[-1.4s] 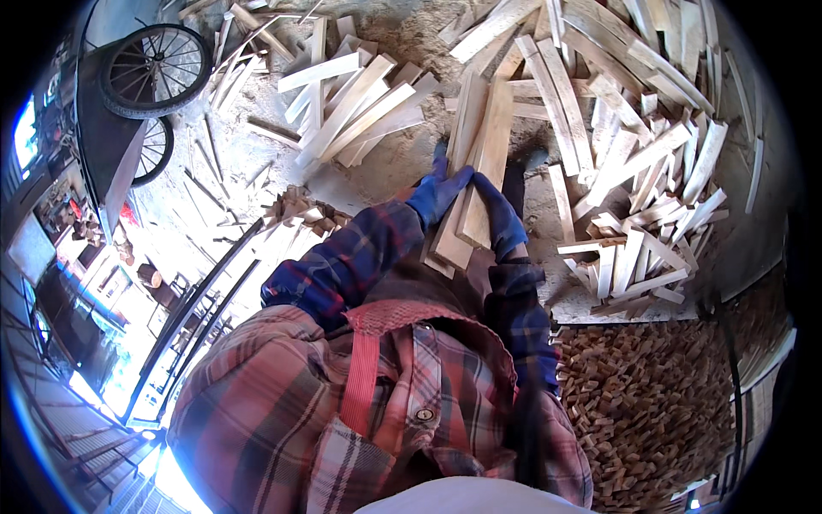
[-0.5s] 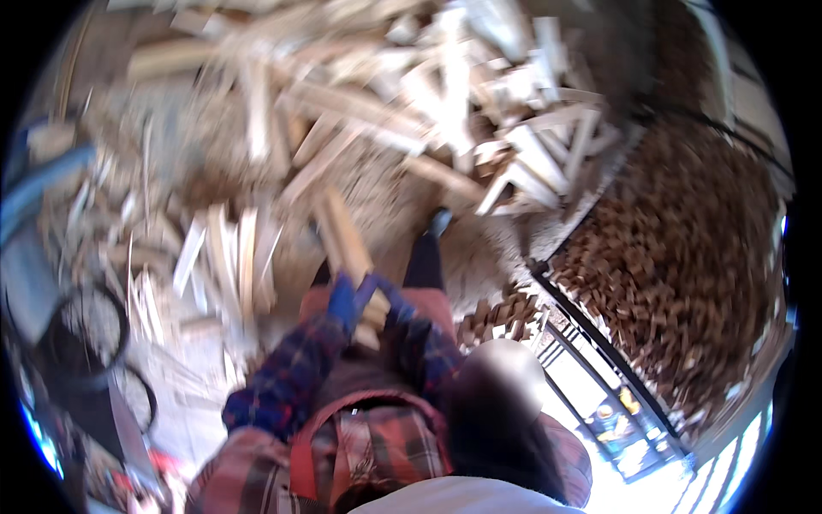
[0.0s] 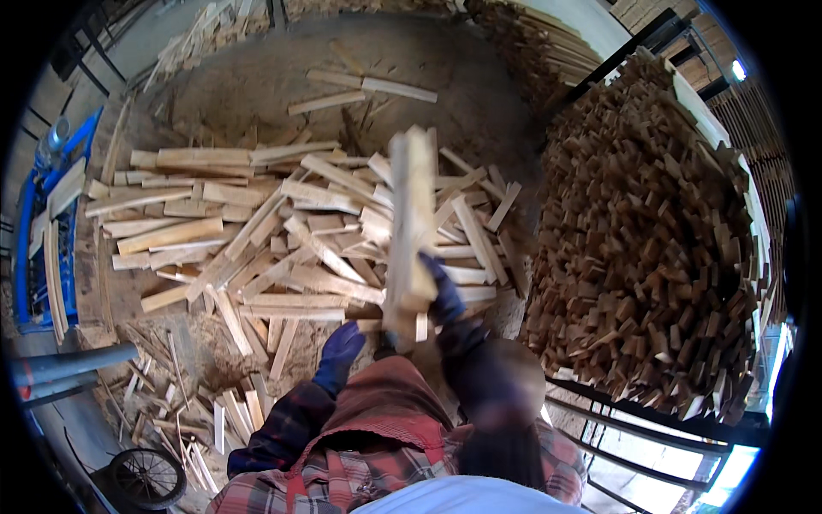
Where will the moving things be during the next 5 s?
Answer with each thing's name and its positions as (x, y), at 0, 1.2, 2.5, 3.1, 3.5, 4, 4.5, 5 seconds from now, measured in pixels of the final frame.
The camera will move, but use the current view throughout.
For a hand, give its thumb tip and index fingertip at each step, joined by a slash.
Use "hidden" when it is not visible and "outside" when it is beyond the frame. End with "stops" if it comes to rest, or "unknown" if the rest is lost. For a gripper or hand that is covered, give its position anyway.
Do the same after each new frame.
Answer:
small bundle of pale wooden slats: hidden hidden (304, 307) (322, 318) (332, 322) (400, 334) hidden hidden
left hand: (354, 343)/(349, 329) (299, 316)/(294, 318) (288, 309)/(282, 307) (293, 212)/(293, 199) (296, 306)/(293, 306) (358, 363)/(360, 352) (393, 380)/(394, 368) (316, 319)/(313, 321)
right hand: (420, 262)/(410, 253) (358, 318)/(357, 318) (300, 313)/(292, 316) (323, 337)/(315, 342) (322, 342)/(308, 346) (373, 383)/(365, 372) (771, 319)/(769, 287) (399, 351)/(395, 358)

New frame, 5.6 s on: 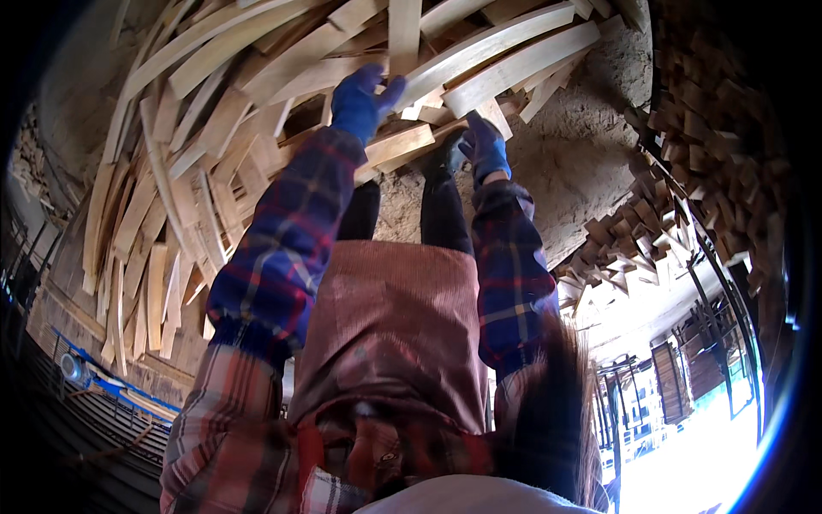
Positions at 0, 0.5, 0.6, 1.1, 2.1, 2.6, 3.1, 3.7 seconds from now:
pair of pale wooden slats: (482, 49) (524, 72) (523, 71) (382, 124) (377, 248) (365, 266) (356, 288) (359, 308)
yellowish wooden slat: hidden hidden hidden (486, 50) (556, 91) stops
left hand: (400, 85)/(383, 75) (480, 137)/(468, 125) (480, 141)/(474, 128) (337, 255)/(334, 230) (380, 347)/(381, 329) (395, 311)/(401, 295) (395, 304)/(404, 292) (392, 324)/(403, 311)
right hand: (467, 114)/(466, 114) (466, 155)/(468, 142) (467, 166)/(467, 154) (481, 100)/(476, 101) (452, 108)/(486, 82) (394, 258)/(410, 245) (394, 218)/(405, 184) (392, 289)/(411, 269)

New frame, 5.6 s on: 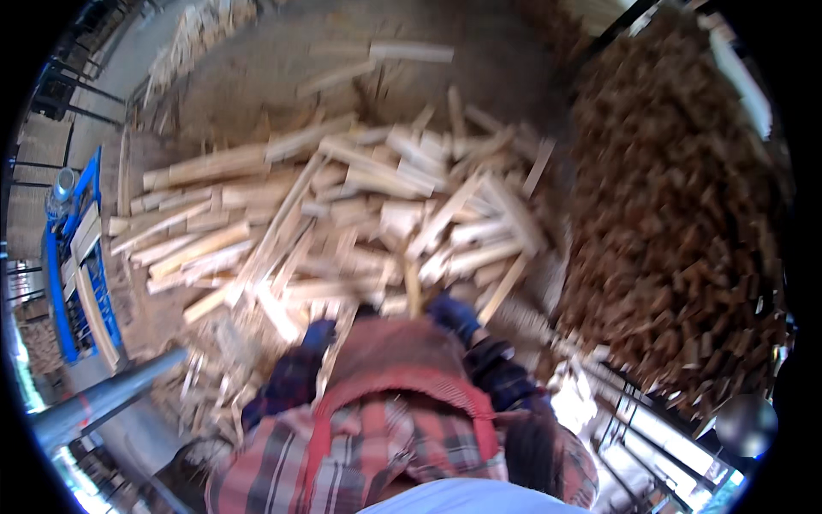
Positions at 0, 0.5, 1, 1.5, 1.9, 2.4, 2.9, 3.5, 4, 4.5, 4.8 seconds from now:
thick bundle of pale wooden slats: hidden hidden (415, 239) (444, 248) (449, 253) (451, 255) (425, 265) (415, 264) (469, 398) (515, 477) (473, 389)
pair of narrow wooden slats: hidden hidden hidden hidden hidden (499, 232) (504, 239) (484, 259) hidden hidden hidden
left hand: (333, 331)/(334, 332) (376, 296)/(373, 296) (418, 264)/(415, 259) (447, 279)/(444, 275) (454, 284)/(451, 285) (451, 276)/(445, 279) (412, 291)/(414, 300) (406, 289)/(408, 297) (447, 410)/(443, 409) (492, 481)/(500, 469) (457, 399)/(453, 402)
right hand: (431, 300)/(430, 302) (428, 281)/(426, 286) (426, 244)/(430, 242) (481, 241)/(485, 236) (512, 217)/(522, 201) (460, 247)/(455, 250) (489, 238)/(492, 242) (475, 271)/(477, 272) (439, 415)/(439, 411) (483, 479)/(485, 480) (445, 418)/(450, 406)

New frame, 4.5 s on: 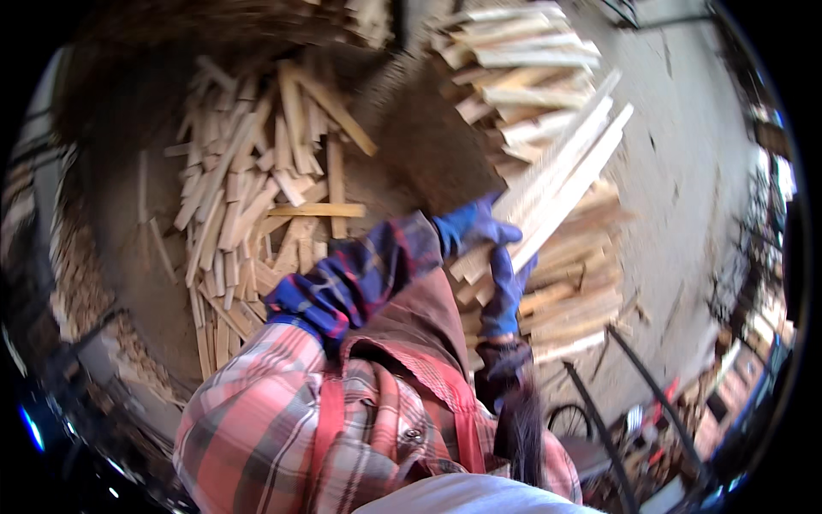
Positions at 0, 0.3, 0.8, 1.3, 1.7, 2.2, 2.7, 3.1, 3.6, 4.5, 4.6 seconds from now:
thick bundle of pale wooden slats: (546, 182) (317, 230) hidden hidden hidden hidden hidden hidden hidden hidden hidden
bundle of tan and orange wooden slats: hidden hidden hidden hidden hidden hidden (327, 107) (336, 90) (341, 109) (349, 200) (351, 193)
left hand: (518, 233)/(519, 202) (328, 254)/(344, 253) unknown
right hand: (498, 251)/(528, 234) (341, 282)/(334, 265) unknown

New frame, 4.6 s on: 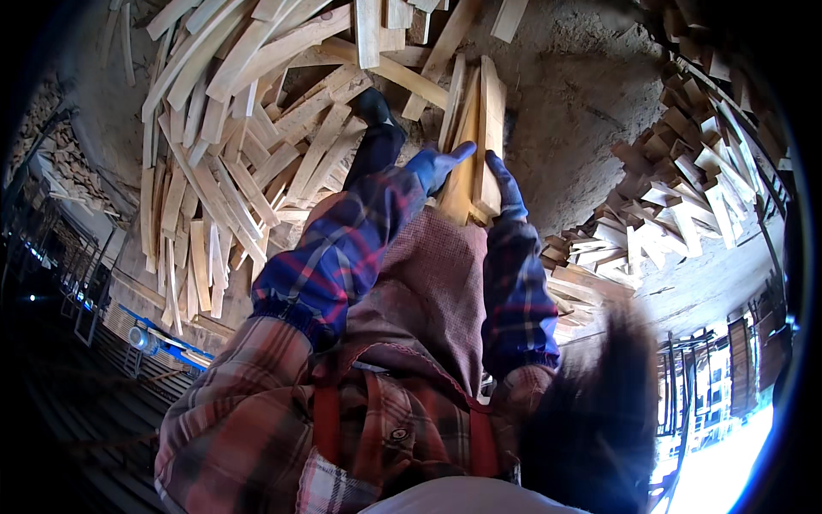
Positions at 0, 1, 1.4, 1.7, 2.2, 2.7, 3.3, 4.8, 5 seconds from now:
narrow tan wooden slat: hidden hidden hidden hidden hidden hidden hidden (510, 141) (572, 247)

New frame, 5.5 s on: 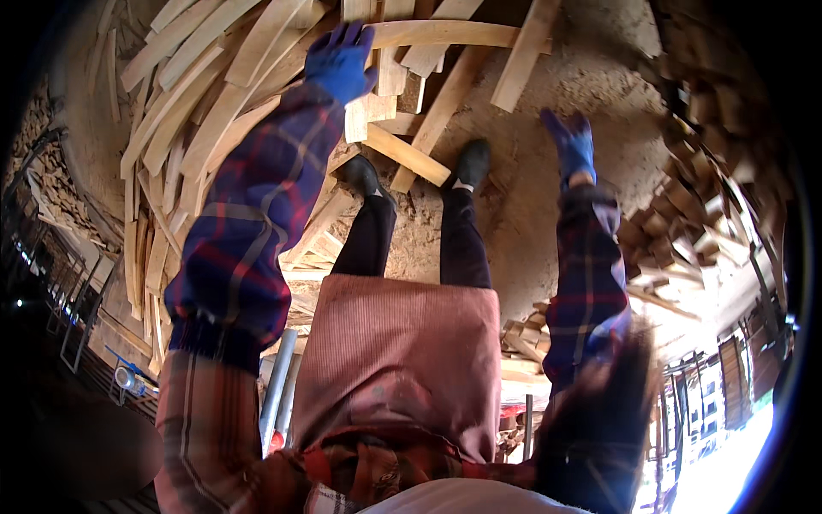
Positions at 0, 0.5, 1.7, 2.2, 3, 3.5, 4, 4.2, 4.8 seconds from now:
light wooden slat: (525, 51) (509, 36) hidden hidden hidden hidden hidden hidden hidden
small stack of pale wooden slats: (456, 33) (414, 73) (340, 249) (351, 208) (351, 222) (325, 300) (193, 407) hidden hidden
short wide wooden board: hidden hidden hidden hidden (417, 84) (410, 305) (416, 364) (432, 378) outside
left hand: (366, 65)/(364, 26) (389, 114)/(400, 105) (335, 339)/(354, 332) (333, 309)/(332, 279) (335, 314)/(343, 287) (317, 354)/(332, 320) (240, 441)/(249, 416) outside/(138, 479) unknown
right hand: (547, 114)/(579, 113) (526, 72)/(528, 70) (355, 178)/(383, 167) (332, 330)/(361, 312) (409, 112)/(427, 109) (410, 382)/(402, 341) (438, 401)/(424, 384) (473, 410)/(440, 383) outside/(633, 495)

